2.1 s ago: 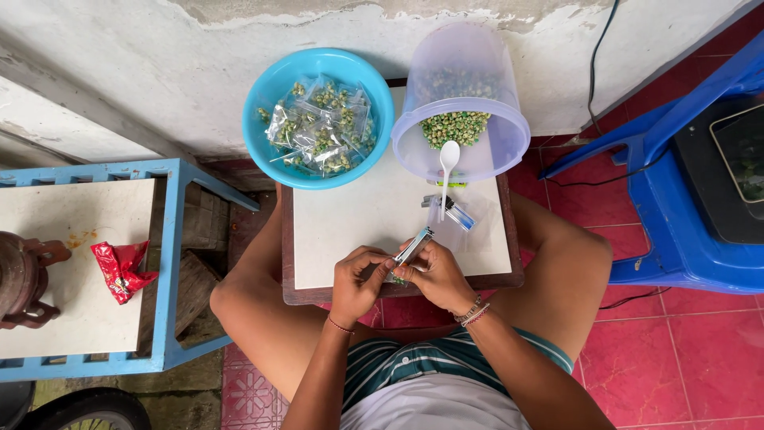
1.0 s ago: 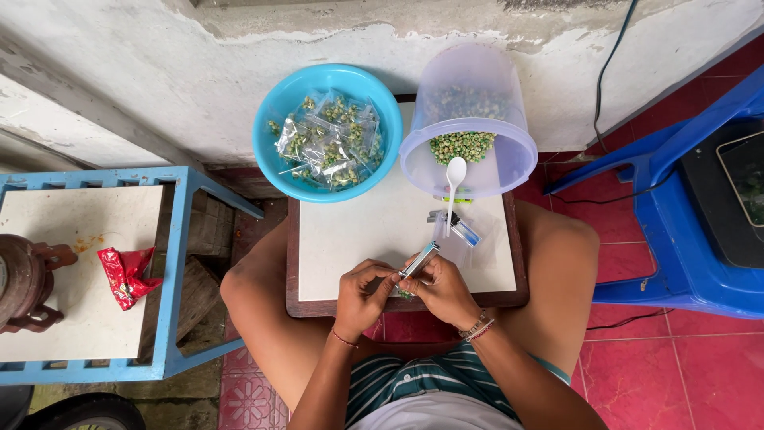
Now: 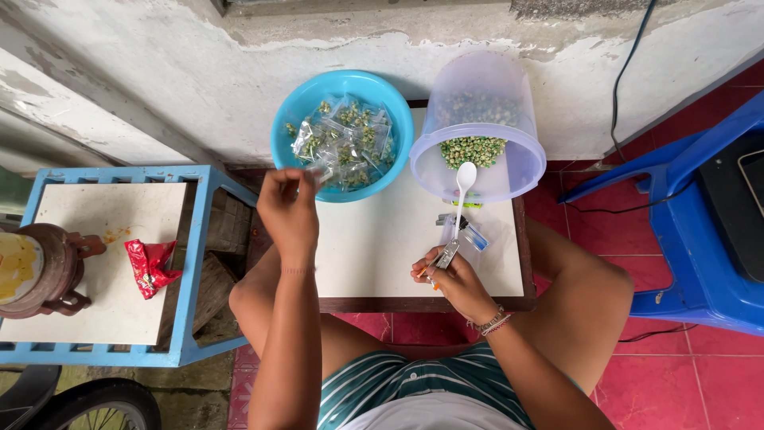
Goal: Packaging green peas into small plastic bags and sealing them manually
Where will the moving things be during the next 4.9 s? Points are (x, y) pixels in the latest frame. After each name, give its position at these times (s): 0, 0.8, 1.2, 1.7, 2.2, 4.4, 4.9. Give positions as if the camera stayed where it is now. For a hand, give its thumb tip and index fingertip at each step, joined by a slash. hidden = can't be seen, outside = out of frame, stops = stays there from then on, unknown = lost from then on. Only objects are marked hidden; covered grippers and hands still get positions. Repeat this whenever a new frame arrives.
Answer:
metal stapler with orange tips: (444, 259) hidden hidden (590, 352) (435, 283) (433, 273) (433, 273)
small clear plastic bag: hidden hidden (447, 253) (426, 245) (387, 244) (379, 253) (380, 251)
left hand: (312, 174)/(307, 176) (450, 257)/(435, 249) (437, 252)/(435, 251) (419, 251)/(416, 243) (375, 253)/(370, 242) (375, 252)/(364, 247) (375, 252)/(364, 248)
right hand: (428, 268)/(426, 256) (615, 377)/(602, 378) (548, 324)/(550, 326) (475, 283)/(497, 283) (434, 293)/(436, 273) unknown

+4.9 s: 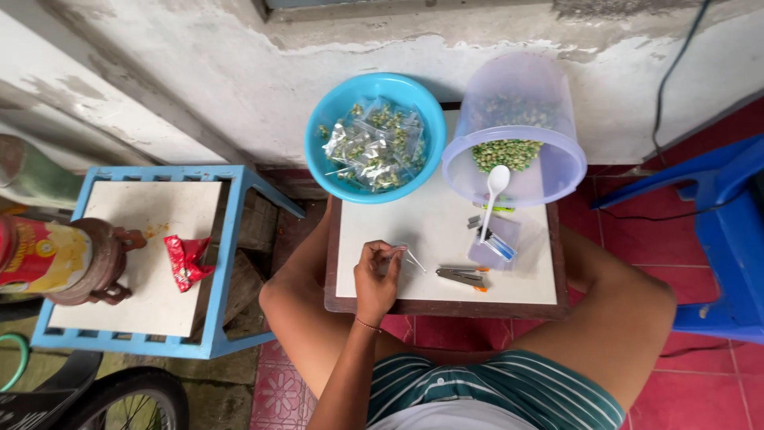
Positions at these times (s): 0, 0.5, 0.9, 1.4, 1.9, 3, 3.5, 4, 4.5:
small clear plastic bag: (407, 254) (407, 257) (397, 255) (424, 263) (433, 267) (421, 257) (409, 252) (416, 253) (422, 254)
white plastic spoon: (493, 193) (493, 193) (493, 193) (493, 193) (493, 193) (505, 205) (506, 194) (504, 195) (502, 203)
left hand: (402, 255)/(391, 250) (403, 258)/(384, 253) (393, 255)/(387, 251) (423, 266)/(411, 248) (428, 268)/(416, 264) (418, 260)/(418, 258) (411, 260)/(399, 258) (412, 259)/(407, 258) (417, 262)/(417, 256)

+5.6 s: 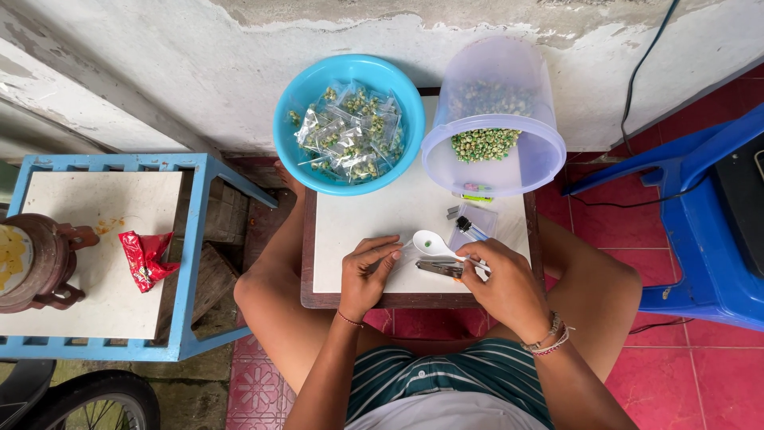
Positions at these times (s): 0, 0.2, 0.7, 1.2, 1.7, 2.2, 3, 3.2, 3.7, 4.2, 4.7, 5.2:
white plastic spoon: (444, 251) (443, 251) (436, 253) (426, 246) (491, 189) (480, 148) (502, 157) (495, 175) (484, 152) (504, 141) (481, 175) (497, 156)
right hand: (468, 263)/(461, 255) (467, 264)/(460, 255) (460, 264)/(449, 257) (454, 261)/(441, 259) (505, 204)/(504, 197) (488, 158)/(485, 151) (514, 180)/(512, 165) (507, 191)/(505, 182) (493, 160)/(491, 153) (514, 166)/(513, 151) (493, 187)/(492, 183) (514, 166)/(509, 163)

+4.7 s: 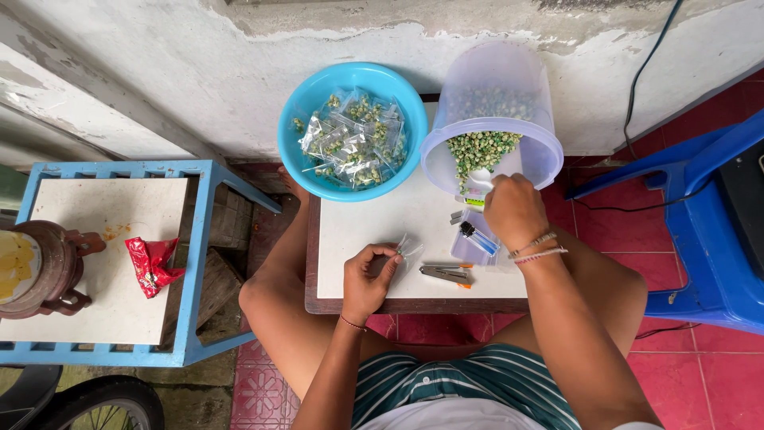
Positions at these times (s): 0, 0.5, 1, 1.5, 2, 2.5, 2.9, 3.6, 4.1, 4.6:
white plastic spoon: (483, 180) (500, 162) (474, 200) (481, 159) (503, 172) (488, 166) (482, 143) (491, 180) (485, 175) (481, 176)
right hand: (496, 192)/(495, 188) (517, 171)/(512, 169) (493, 209)/(487, 204) (498, 167)/(494, 164) (516, 186)/(512, 177) (496, 180)/(494, 171) (495, 156)/(492, 149) (506, 193)/(503, 184) (491, 209)/(504, 209) (485, 206)/(502, 205)

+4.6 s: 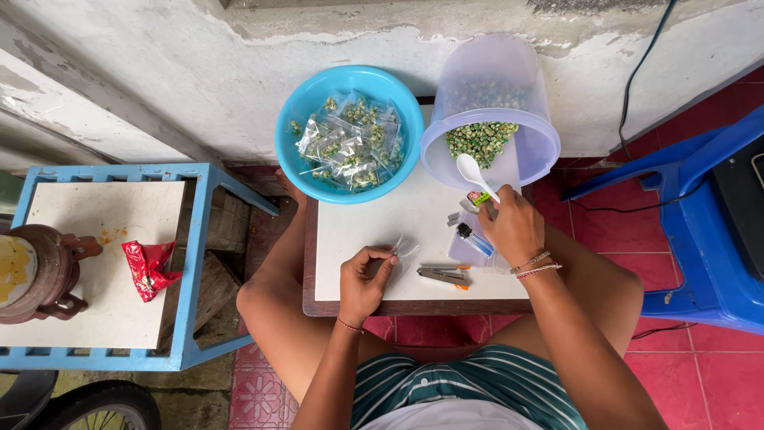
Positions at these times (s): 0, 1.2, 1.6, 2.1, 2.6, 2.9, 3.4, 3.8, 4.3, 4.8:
small clear plastic bag: (403, 248) (404, 250) (405, 249) (405, 248) (403, 247) (400, 242) (425, 229) (444, 218) (439, 216) (438, 213)
white plastic spoon: (477, 178) (473, 175) (485, 164) (491, 185) (480, 152) (486, 145) (504, 164) (486, 159) (494, 146) (462, 153)
left hand: (397, 259)/(393, 258) (399, 259)/(394, 258) (398, 259)/(393, 258) (398, 259)/(393, 258) (396, 259)/(392, 258) (393, 252)/(391, 250) (414, 234)/(414, 231) (431, 222)/(429, 222) (425, 219)/(424, 220) (425, 218)/(425, 219)
right hand: (481, 208)/(499, 207) (479, 199)/(494, 204) (477, 200)/(494, 198) (511, 197)/(510, 197) (484, 159)/(489, 162) (492, 157)/(502, 164) (512, 179)/(514, 177) (494, 172)/(496, 170) (504, 158)/(507, 154) (474, 167)/(474, 168)

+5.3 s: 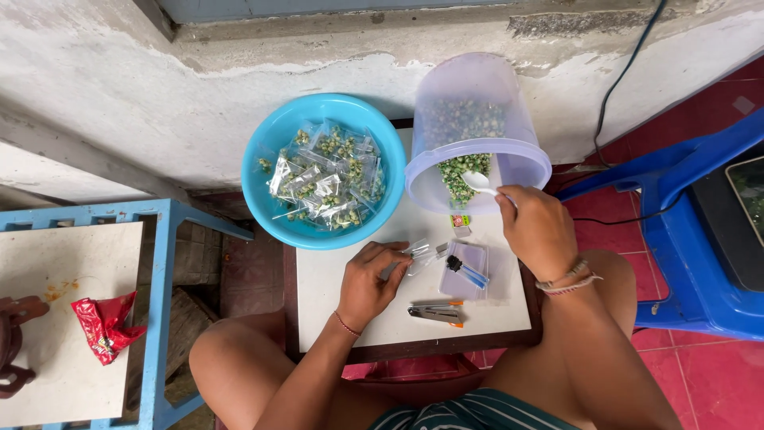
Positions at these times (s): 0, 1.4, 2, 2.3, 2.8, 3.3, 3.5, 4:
white plastic spoon: (485, 186) (472, 166) (474, 158) (499, 176) (472, 179) (469, 146) (478, 170) (463, 179)
right hand: (501, 194)/(500, 193) (491, 173)/(497, 182) (491, 169)/(493, 168) (515, 189)/(516, 188) (480, 180)/(476, 179) (489, 156)/(485, 157) (499, 180)/(498, 178) (477, 184)/(478, 187)

